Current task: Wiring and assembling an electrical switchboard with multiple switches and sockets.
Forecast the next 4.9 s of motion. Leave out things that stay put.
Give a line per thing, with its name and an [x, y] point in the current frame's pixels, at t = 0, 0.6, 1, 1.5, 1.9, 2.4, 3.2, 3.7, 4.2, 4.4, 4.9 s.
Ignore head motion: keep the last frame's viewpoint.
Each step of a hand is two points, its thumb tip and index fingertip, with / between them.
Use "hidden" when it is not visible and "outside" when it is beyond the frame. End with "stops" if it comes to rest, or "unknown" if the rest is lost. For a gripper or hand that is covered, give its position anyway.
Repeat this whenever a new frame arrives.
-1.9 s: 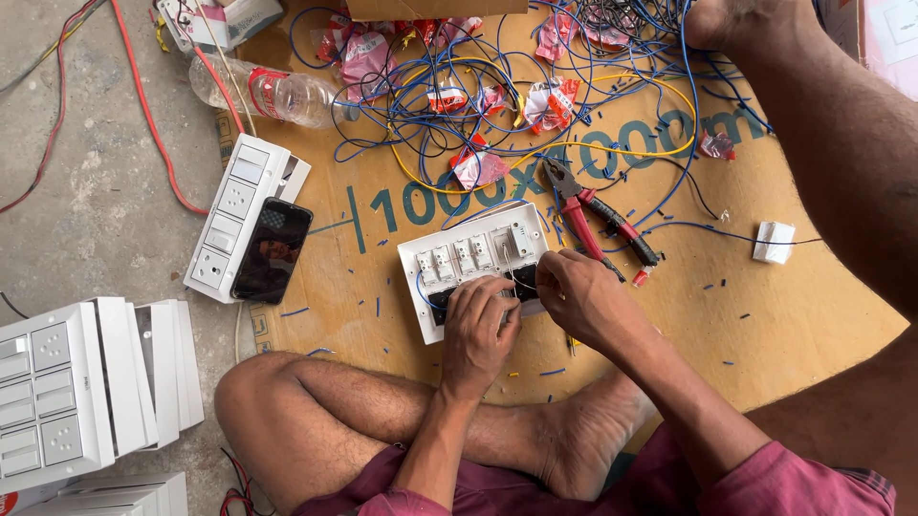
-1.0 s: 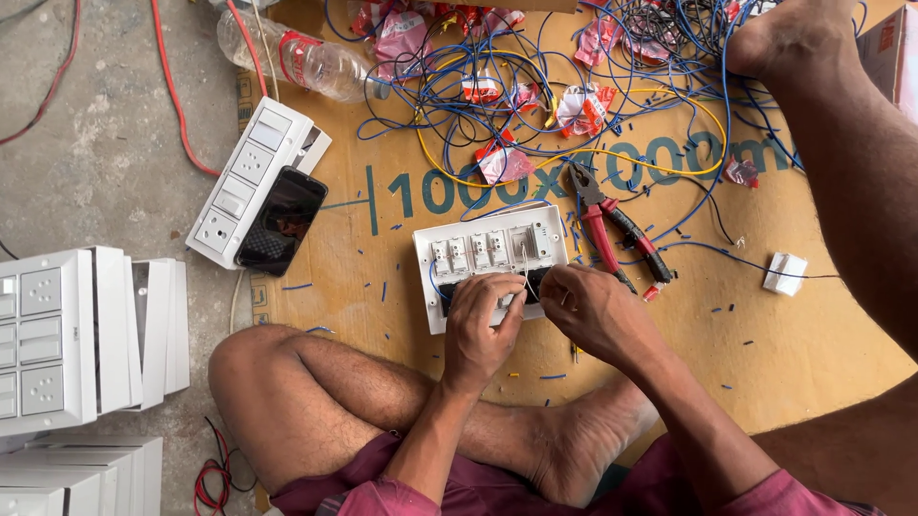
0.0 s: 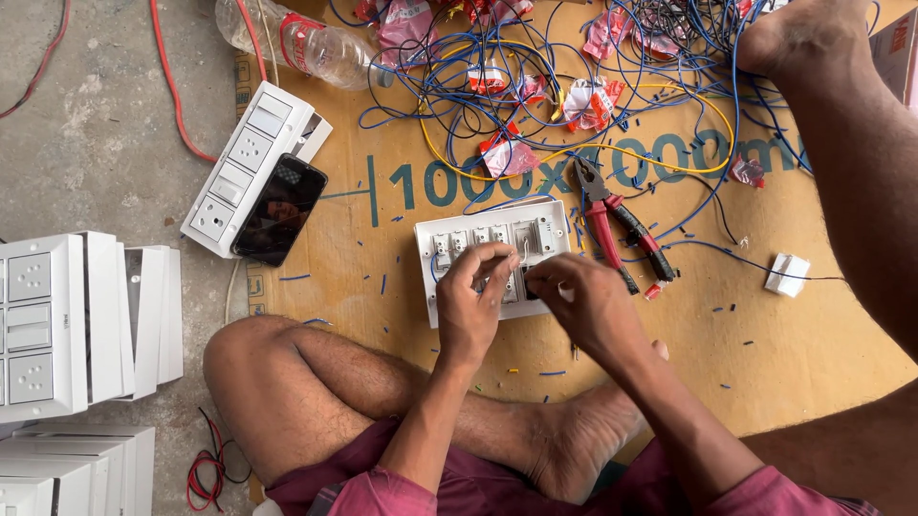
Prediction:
red and black pliers: [611, 215] [611, 215] [611, 215] [611, 215] [611, 215] [611, 215] [611, 215] [598, 216] [621, 211] [639, 212] [619, 254]
short thin silver wire: [522, 265] [540, 263] [551, 259] [548, 262] [547, 259] [533, 262] [531, 259] [530, 262] [532, 258] stops
left hand: [514, 261]/[512, 250] [538, 273]/[536, 268] [555, 270]/[549, 262] [546, 283]/[541, 257] [535, 279]/[533, 265] [512, 301]/[524, 288] [511, 303]/[523, 288] [512, 301]/[522, 291] [513, 299]/[526, 287] [524, 281]/[523, 271] [523, 243]/[527, 243]
right hand: [536, 289]/[534, 277] [548, 281]/[561, 265] [544, 279]/[551, 267] [565, 257]/[560, 259] [579, 247]/[568, 256] [812, 71]/[822, 46] [664, 210]/[682, 186] [600, 268]/[618, 227] [629, 242]/[654, 211] [635, 248]/[638, 240] [626, 290]/[624, 258]

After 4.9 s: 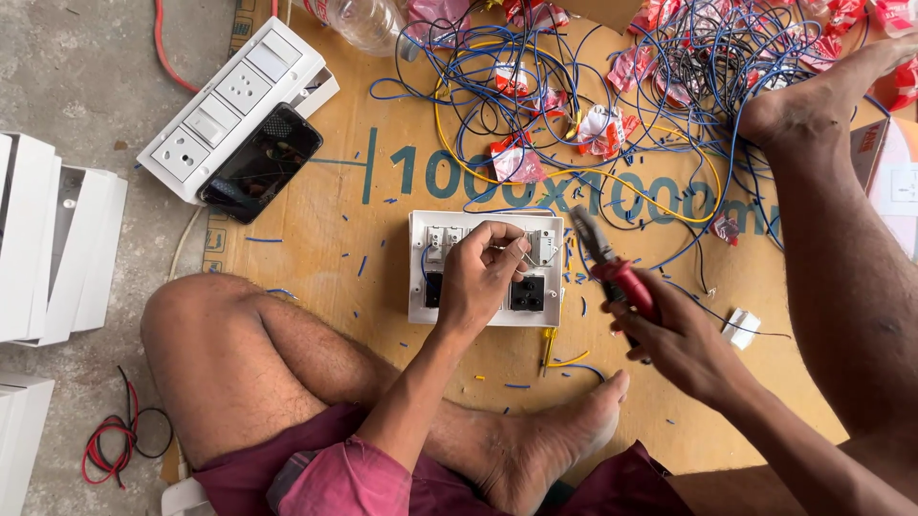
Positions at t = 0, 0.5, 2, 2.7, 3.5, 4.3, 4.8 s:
red and black pliers: [612, 269] [588, 287] [678, 230] [678, 230] [653, 233] [631, 313] [533, 366]
length of blue wire: [706, 307] [706, 307] [721, 287] [675, 361] [524, 417] [514, 397] [506, 397]
left hand: [525, 243]/[526, 243] [531, 243]/[533, 243] [516, 266]/[513, 257] [512, 376]/[514, 359] [475, 328]/[484, 329] [487, 322]/[482, 326] [502, 329]/[493, 334]
right hand: [614, 305]/[612, 274] [601, 326]/[605, 282] [611, 265]/[617, 261] [582, 377]/[575, 359] [643, 273]/[677, 213] [608, 347]/[588, 348] [530, 420]/[528, 369]

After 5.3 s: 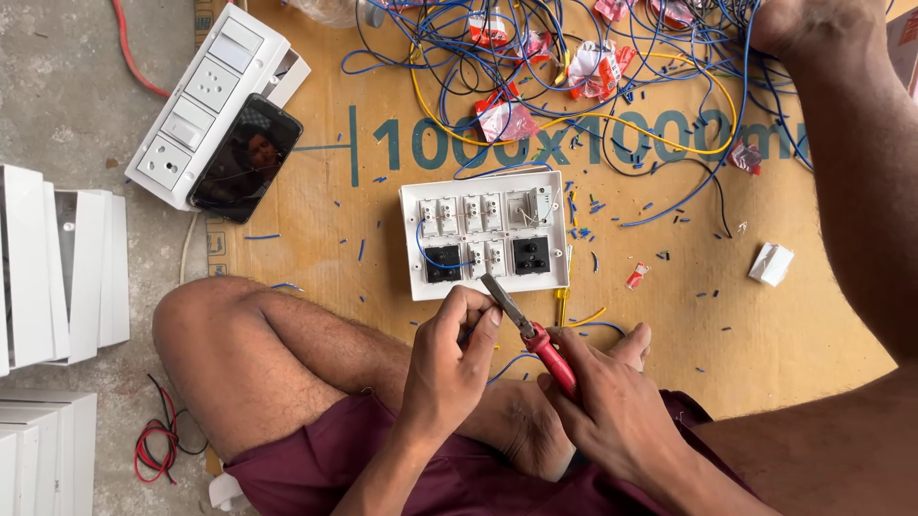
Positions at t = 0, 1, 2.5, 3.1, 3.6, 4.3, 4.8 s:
red and black pliers: [535, 337] [548, 406] [671, 234] [648, 231] stops
length of blue wire: [511, 363] [513, 485] [566, 351] [570, 354] [596, 345] [575, 327] [557, 304]
left hand: [499, 313]/[491, 322] [492, 432]/[498, 437] [525, 290]/[508, 309] [543, 269]/[548, 240] [493, 254]/[512, 233] [523, 213]/[529, 188] [555, 208]/[554, 175]
right hand: [548, 384]/[548, 335] [574, 412]/[552, 350] [653, 274]/[671, 258] [573, 297]/[568, 291] [579, 257]/[573, 247] [589, 243]/[588, 235] [529, 246]/[544, 235]

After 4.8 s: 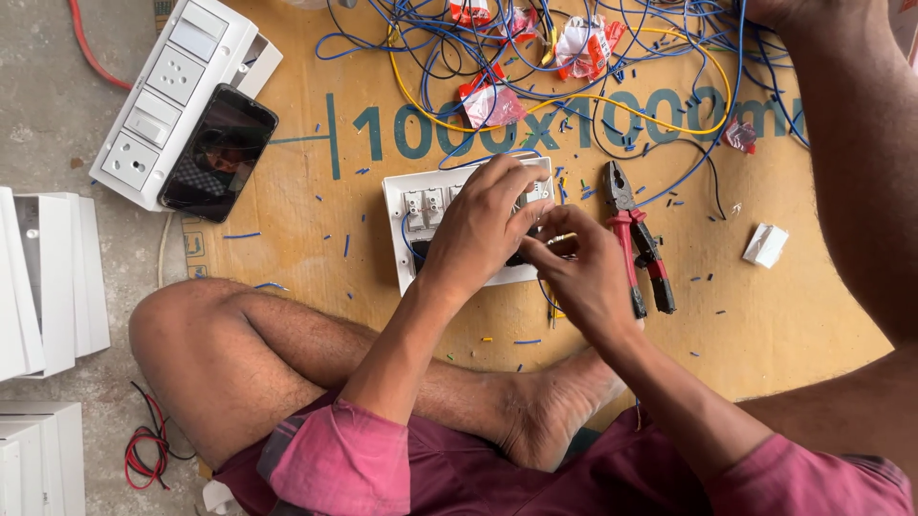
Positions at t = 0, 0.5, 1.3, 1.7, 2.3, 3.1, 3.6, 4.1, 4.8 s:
red and black pliers: [633, 229] [633, 229] [633, 229] [633, 229] [633, 229] [633, 229] [633, 229] [627, 212] [596, 275]
length of blue wire: [552, 301] [573, 291] [651, 324] [546, 262] [552, 267] [568, 261] [592, 287] [619, 249] [619, 249]
short thin silver wire: hidden [507, 235] [513, 236] [516, 229] [513, 229] [516, 223] [513, 228] [520, 200] [524, 204]
left hand: [545, 204]/[542, 171] [503, 266]/[502, 253] [507, 278]/[503, 267] [509, 277]/[502, 269] [510, 273]/[504, 262] [510, 266]/[507, 252] [508, 244]/[501, 238] [515, 216]/[517, 209] [531, 231]/[529, 224]
right hand: [521, 243]/[536, 231] [540, 194]/[543, 201] [530, 259]/[527, 249] [525, 267]/[516, 254] [525, 269]/[519, 255] [532, 263]/[520, 245] [573, 272]/[554, 250] [594, 252]/[648, 197] [588, 324]/[595, 275]

